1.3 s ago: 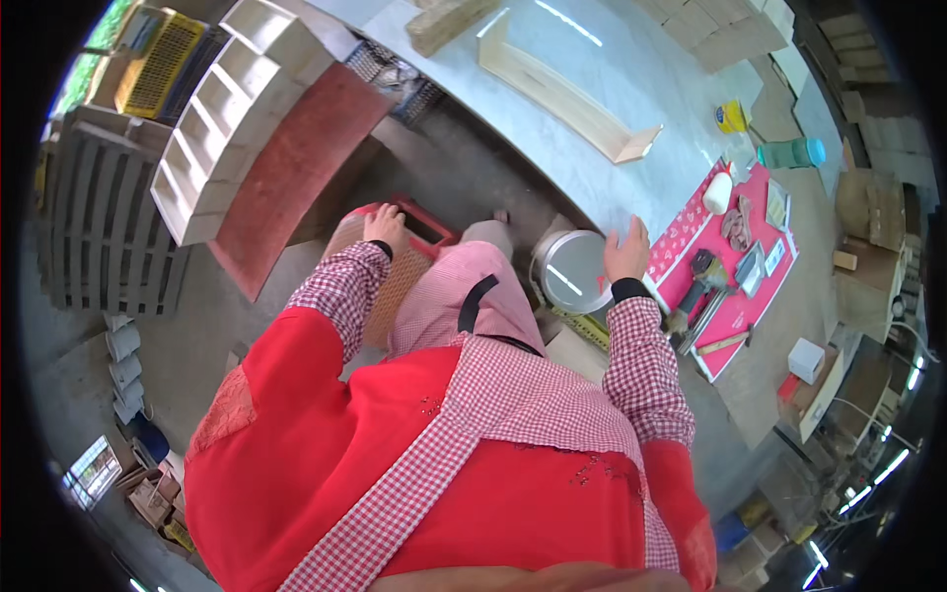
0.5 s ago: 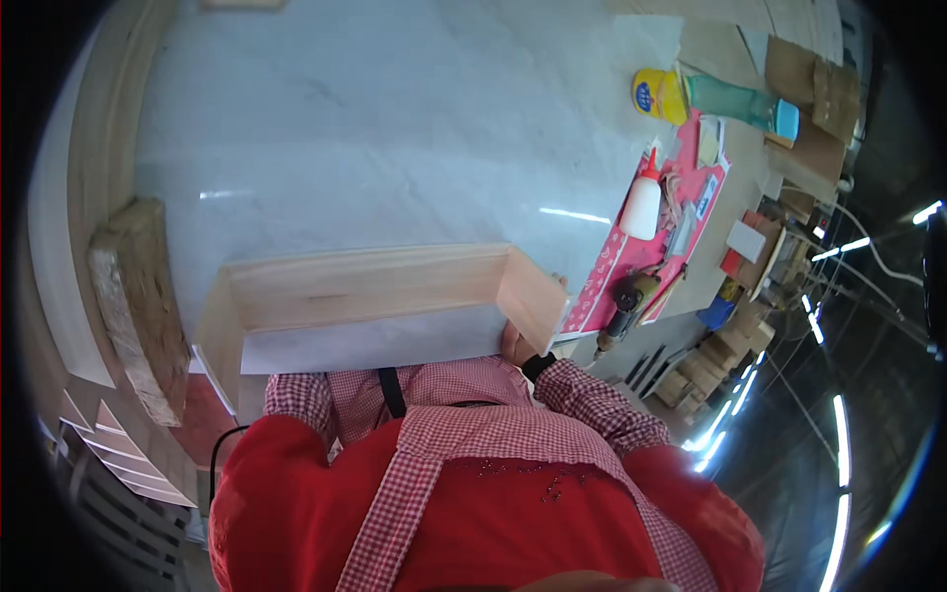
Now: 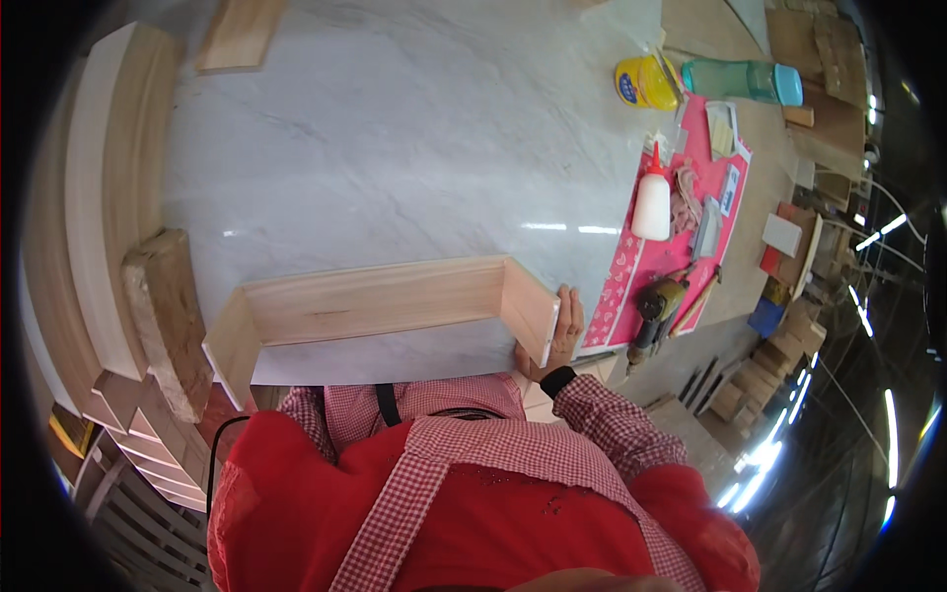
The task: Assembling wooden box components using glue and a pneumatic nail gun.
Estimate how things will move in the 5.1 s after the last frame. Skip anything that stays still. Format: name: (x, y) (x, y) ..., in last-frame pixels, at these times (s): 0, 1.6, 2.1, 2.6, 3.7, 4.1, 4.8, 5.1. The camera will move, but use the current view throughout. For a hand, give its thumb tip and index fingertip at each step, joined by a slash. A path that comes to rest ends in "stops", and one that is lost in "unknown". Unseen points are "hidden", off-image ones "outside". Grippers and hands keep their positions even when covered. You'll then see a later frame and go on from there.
three-sided wooden box frame: (379, 302) (379, 302) (379, 302) (379, 302) (379, 302) (379, 302) (478, 277) (470, 303)
long wooden plank: hidden (118, 99) (60, 146) (112, 317) (291, 436) (339, 459) (360, 434) (383, 408)
left hand: (359, 342)/(367, 335) (136, 140)/(104, 130) unknown

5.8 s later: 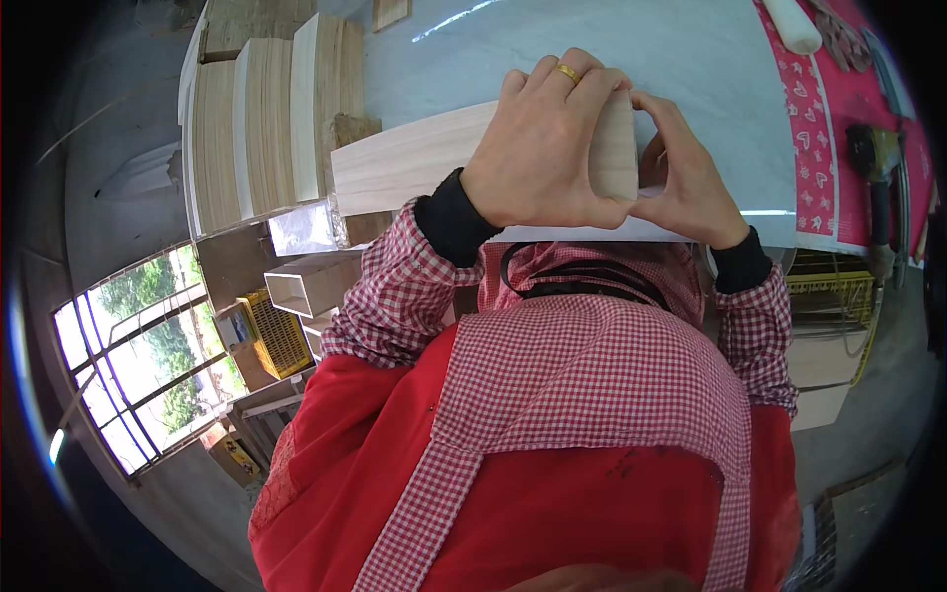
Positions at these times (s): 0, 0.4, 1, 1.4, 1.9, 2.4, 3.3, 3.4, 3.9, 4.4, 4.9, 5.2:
long wooden plank: (466, 152) (472, 149) (474, 152) (474, 148) (476, 132) (469, 127) (463, 133) (464, 134) (463, 129) (465, 134) (461, 135) (470, 135)
left hand: (614, 192)/(623, 86) (615, 192)/(625, 85) (618, 193)/(625, 86) (613, 189)/(623, 86) (617, 180)/(618, 76) (614, 176)/(613, 73) (603, 180)/(608, 77) (603, 180)/(607, 77) (603, 178)/(607, 78) (603, 177)/(607, 77) (602, 178)/(603, 78) (614, 173)/(609, 75)
right hand: (629, 197)/(631, 99) (631, 196)/(632, 102) (630, 198)/(633, 103) (626, 192)/(633, 100) (619, 191)/(639, 97) (612, 252)/(645, 183) (607, 191)/(646, 93) (599, 205)/(638, 99) (617, 286)/(650, 185) (594, 205)/(626, 109) (753, 226)/(767, 192) (873, 188)/(894, 170)

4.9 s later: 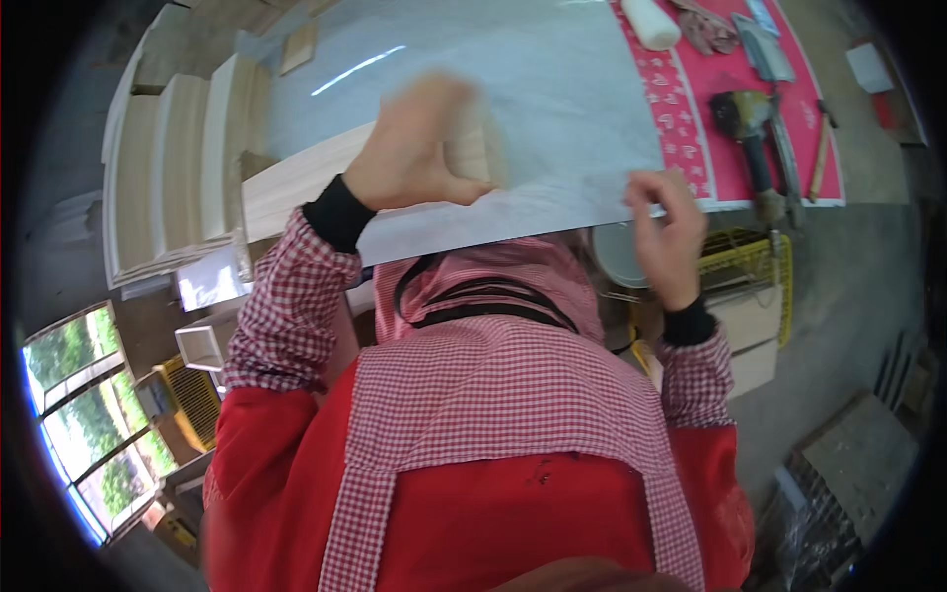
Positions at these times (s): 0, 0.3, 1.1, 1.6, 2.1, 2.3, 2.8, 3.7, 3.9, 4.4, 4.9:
three-sided wooden box frame: hidden hidden (356, 199) (345, 208) (316, 224) (330, 222) (343, 229) (352, 235) (352, 235) (558, 161) (460, 202)
long wooden plank: (355, 160) (363, 161) (369, 156) (368, 163) (370, 165) (374, 159) (375, 166) (386, 164) (386, 164) (545, 99) (453, 156)
pneumatic nail gun: (746, 127) (753, 123) (668, 130) (625, 128) (613, 134) (613, 134) (613, 75) (645, 70) (717, 82) (765, 81) (670, 49)
left hand: (480, 179)/(476, 90) (491, 174)/(482, 88) (512, 166)/(494, 93) (518, 164)/(497, 96) (515, 164)/(498, 100) (515, 176)/(488, 105) (525, 194)/(485, 118) (521, 213)/(482, 157) (446, 252)/(426, 225) (560, 176)/(545, 141) (361, 166)/(386, 156)
right hand: (630, 199)/(638, 166) (754, 153)/(774, 130) (676, 186)/(681, 132) (640, 192)/(634, 128) (628, 193)/(626, 134) (628, 190)/(626, 128) (619, 132)/(614, 84) (644, 129)/(649, 85) (702, 134)/(705, 94) (767, 134)/(774, 119) (687, 112)/(695, 63)

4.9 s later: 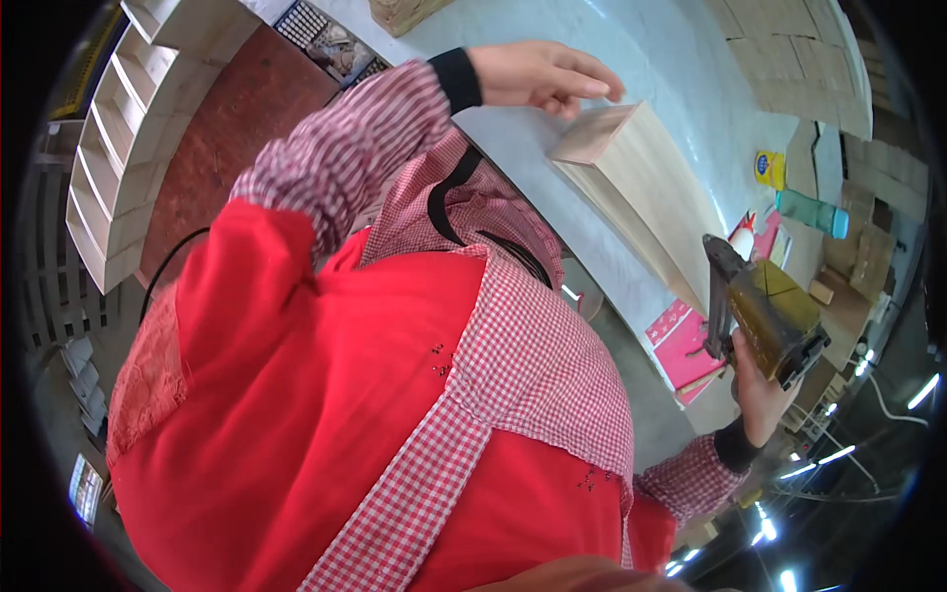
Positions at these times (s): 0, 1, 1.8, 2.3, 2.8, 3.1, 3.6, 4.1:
three-sided wooden box frame: (621, 215) (621, 209) (627, 217) (628, 221) (629, 223) (629, 224) (618, 195) (610, 184)
long wooden plank: (666, 200) (673, 211) (675, 215) (673, 211) (674, 213) (673, 211) (681, 195) (672, 179)
pneumatic nail gun: (768, 314) (763, 192) (764, 184) (773, 162) (777, 160) (778, 161) (787, 162) (776, 144)
left hand: (612, 92)/(614, 105) (643, 125)/(632, 135) (606, 179)/(652, 113) (601, 189)/(651, 115) (601, 191)/(652, 117) (601, 191)/(653, 119) (620, 133)/(658, 86) (603, 118)/(616, 79)
right hand: (742, 338)/(764, 327) (737, 248)/(760, 207) (740, 234)/(763, 196) (747, 213)/(773, 172) (752, 205)/(773, 182) (754, 203)/(773, 183) (758, 198)/(779, 176) (751, 187)/(775, 158)

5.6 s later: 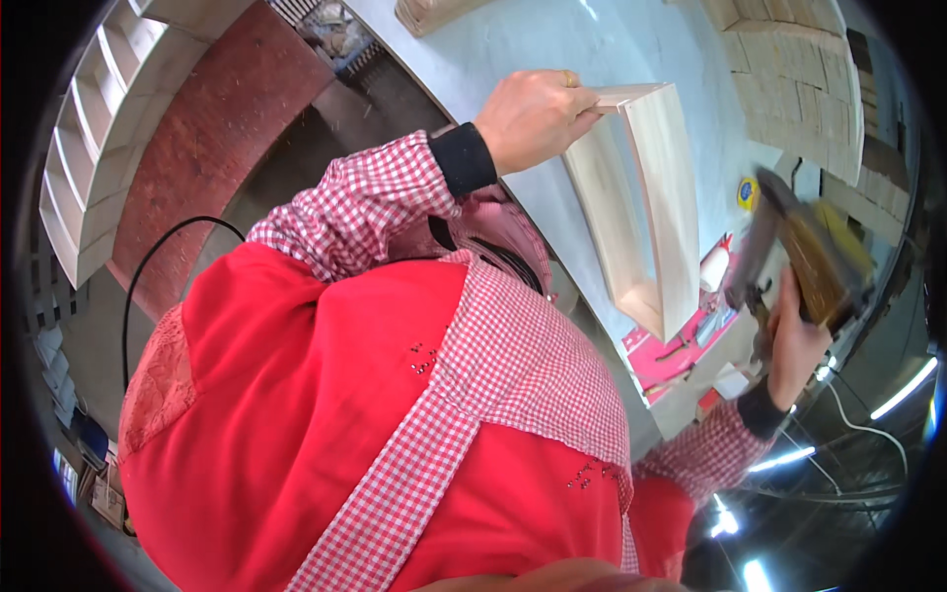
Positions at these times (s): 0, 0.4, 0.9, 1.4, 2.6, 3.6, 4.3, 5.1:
three-sided wooden box frame: (604, 215) (578, 211) (588, 207) (576, 195) (590, 187) stops
long wooden plank: (670, 207) (664, 157) (655, 149) (647, 146) (653, 139) stops
pneumatic nail gun: (806, 255) (709, 318) (676, 311) (688, 321) stops
white glue bottle with red nozzle: (715, 268) (715, 268) (715, 268) (715, 268) (723, 270) (644, 175) (692, 139) (722, 197)
left hand: (595, 113)/(586, 104) (579, 64)/(550, 59) (570, 56)/(605, 34) (502, 44)/(503, 45) (577, 121)/(568, 121) (568, 229)/(603, 224) (576, 226)/(619, 229) (571, 223)/(615, 221)
right hand: (783, 275)/(785, 282) (686, 338)/(712, 331) (655, 321)/(680, 323) (647, 310)/(636, 285) (716, 268)/(727, 279) (639, 188)/(690, 170) (683, 142)/(730, 145) (726, 198)/(751, 203)

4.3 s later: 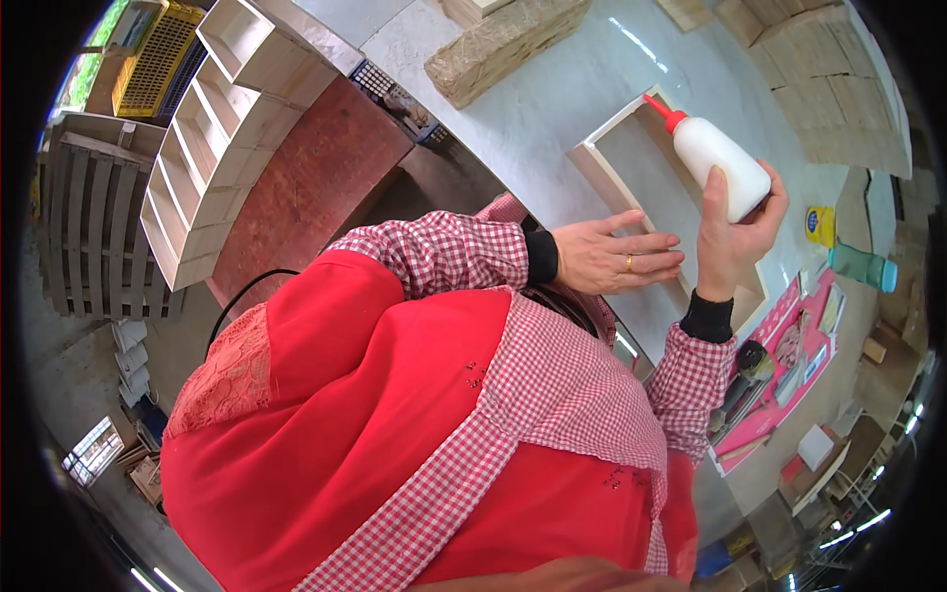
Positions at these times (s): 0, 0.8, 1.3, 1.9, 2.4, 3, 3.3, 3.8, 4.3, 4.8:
white glue bottle with red nozzle: (716, 163) (762, 219) (781, 295) (784, 351) (765, 378) (739, 328) (676, 208) (697, 237) (733, 336) (738, 396)
left hand: (634, 273)/(673, 271) (630, 271)/(669, 263) (620, 272)/(662, 259) (612, 265)/(653, 249) (613, 263)/(654, 246) (611, 279)/(652, 266) (612, 278)/(645, 267) (607, 282)/(642, 271) (599, 280)/(634, 274) (591, 278)/(627, 270)
right hand: (711, 169)/(759, 163) (769, 219)/(797, 222) (788, 300)/(808, 303) (792, 354)/(805, 363) (773, 383)/(787, 387) (756, 342)/(766, 330) (696, 215)/(720, 206) (715, 243)/(739, 240) (743, 340)/(762, 338) (750, 400)/(762, 399)

